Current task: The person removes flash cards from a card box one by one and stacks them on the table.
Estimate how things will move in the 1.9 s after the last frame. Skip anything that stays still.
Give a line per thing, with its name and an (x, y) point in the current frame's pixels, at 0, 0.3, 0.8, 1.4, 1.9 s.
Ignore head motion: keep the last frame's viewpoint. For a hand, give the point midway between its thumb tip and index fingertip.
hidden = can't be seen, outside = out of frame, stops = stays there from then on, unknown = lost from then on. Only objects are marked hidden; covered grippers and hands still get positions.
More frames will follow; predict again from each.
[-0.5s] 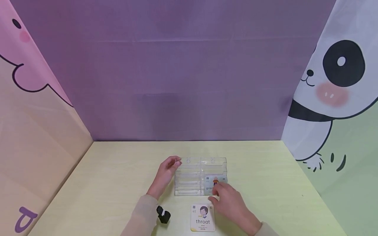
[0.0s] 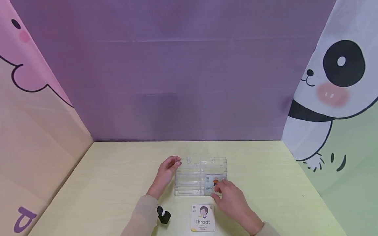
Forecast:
right hand: (208, 193) (210, 190) (212, 185) (215, 181) (215, 178)

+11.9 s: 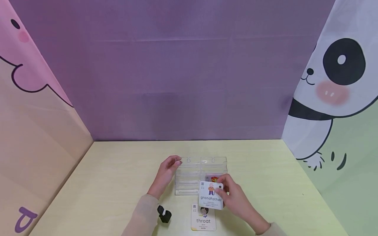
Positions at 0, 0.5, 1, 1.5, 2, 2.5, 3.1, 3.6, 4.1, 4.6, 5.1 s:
light blue grandfather flash card: (211, 195) (209, 198) (208, 201) (207, 204) (206, 208) (205, 210) (204, 212) (203, 214) stops
right hand: (210, 185) (208, 187) (206, 190) (205, 193) (203, 197) (202, 199) (201, 200) (200, 202) stops

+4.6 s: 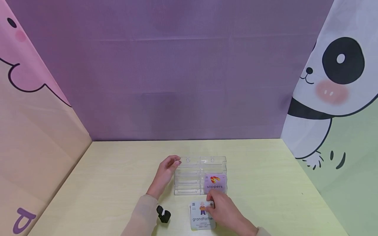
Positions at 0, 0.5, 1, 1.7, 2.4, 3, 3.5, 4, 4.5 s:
right hand: (200, 204) (199, 203) (199, 204) (198, 205) (200, 203) (203, 199) (204, 194) (207, 188) (210, 181)

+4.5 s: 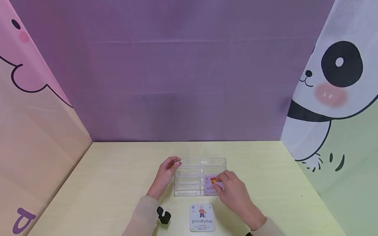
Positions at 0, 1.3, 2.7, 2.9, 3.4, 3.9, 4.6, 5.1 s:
right hand: (210, 182) (213, 177) stops

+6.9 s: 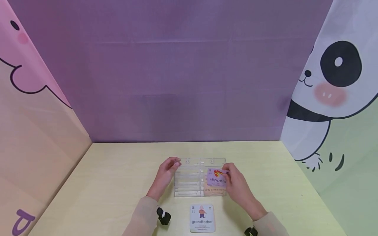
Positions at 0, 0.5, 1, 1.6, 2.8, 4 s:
purple slippers flash card: (218, 178) (218, 179) (218, 180) (217, 181) (213, 185) (209, 193)
right hand: (217, 171) (217, 171) (217, 171) (216, 172) (212, 175) (208, 182)

